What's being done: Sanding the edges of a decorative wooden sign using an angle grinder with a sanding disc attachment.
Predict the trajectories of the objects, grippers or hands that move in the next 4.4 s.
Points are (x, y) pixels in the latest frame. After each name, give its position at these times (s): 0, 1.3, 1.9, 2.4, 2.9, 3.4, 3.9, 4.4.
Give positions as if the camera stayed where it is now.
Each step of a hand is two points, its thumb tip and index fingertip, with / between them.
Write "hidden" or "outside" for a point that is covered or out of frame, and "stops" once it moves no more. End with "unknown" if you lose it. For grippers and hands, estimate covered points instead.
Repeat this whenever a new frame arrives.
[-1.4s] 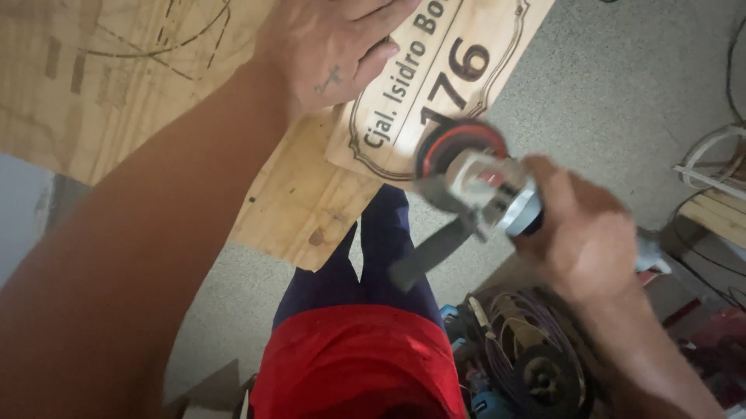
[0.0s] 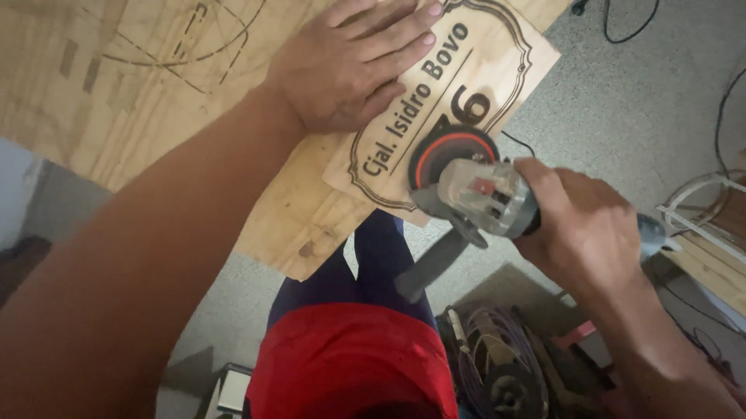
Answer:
angle grinder with sanding disc: (492, 198) (526, 216) (513, 177) (545, 180) (541, 162) (549, 169) (545, 165) (542, 159)
right hand: (533, 206)/(525, 162) (536, 237)/(563, 190) (544, 190)/(551, 144) (550, 200)/(588, 151) (543, 188)/(581, 133) (555, 195)/(589, 139) (556, 190)/(584, 129) (551, 177)/(580, 128)

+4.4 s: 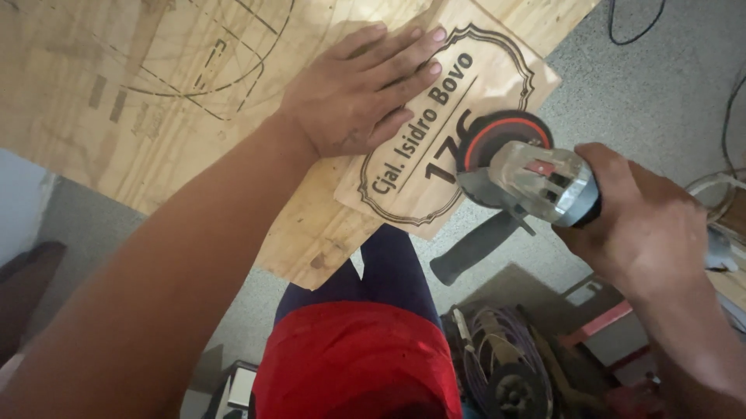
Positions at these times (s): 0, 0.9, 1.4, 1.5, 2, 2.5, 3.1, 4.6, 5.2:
angle grinder with sanding disc: (548, 183) (572, 178) (557, 189) (548, 182) (554, 183) (578, 227) (573, 184) (577, 151) (525, 166)
left hand: (416, 115)/(445, 65) (417, 114)/(445, 67) (417, 115)/(446, 64) (416, 116)/(445, 64) (415, 117)/(445, 66) (424, 117)/(444, 68) (419, 108)/(445, 51) (420, 101)/(448, 45) (419, 96)/(448, 42)
right hand: (557, 200)/(584, 156) (582, 217)/(613, 148) (567, 219)/(592, 163) (559, 207)/(586, 157) (565, 212)/(592, 153) (589, 253)/(620, 198) (595, 213)/(601, 151) (588, 181)/(599, 133) (549, 187)/(554, 152)

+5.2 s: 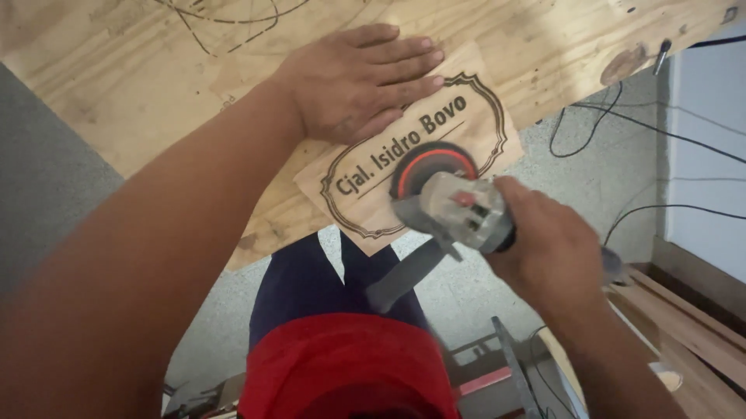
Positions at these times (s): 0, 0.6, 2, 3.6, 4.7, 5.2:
angle grinder with sanding disc: (469, 212) (461, 211) (392, 256) (358, 304) (387, 263) (400, 290)
right hand: (482, 237)/(495, 209) (470, 233)/(488, 209) (407, 288)/(420, 261) (362, 330)/(389, 294) (406, 280)/(420, 248) (415, 309)/(435, 279)

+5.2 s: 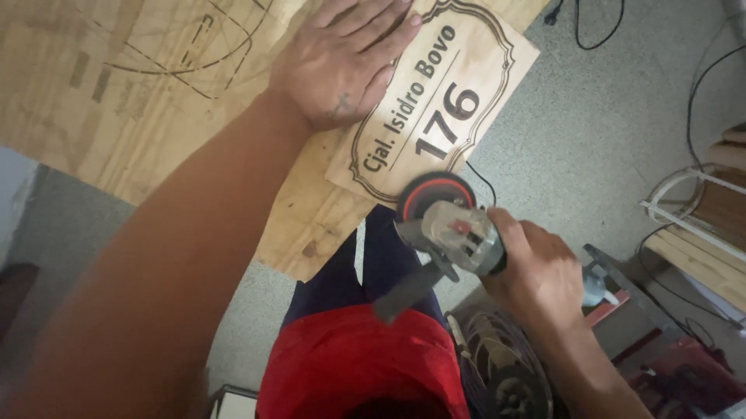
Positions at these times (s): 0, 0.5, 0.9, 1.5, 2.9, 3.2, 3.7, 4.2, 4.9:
angle grinder with sanding disc: (463, 236) (462, 228) (490, 212) (489, 188) (467, 169) (486, 136) (530, 94) (524, 103) (552, 93)
right hand: (486, 250)/(494, 212) (483, 238)/(494, 203) (503, 223)/(522, 190) (504, 200)/(519, 166) (488, 183)/(495, 150) (499, 138)/(516, 108) (538, 108)/(563, 77) (532, 118)/(560, 77) (563, 113)/(588, 74)

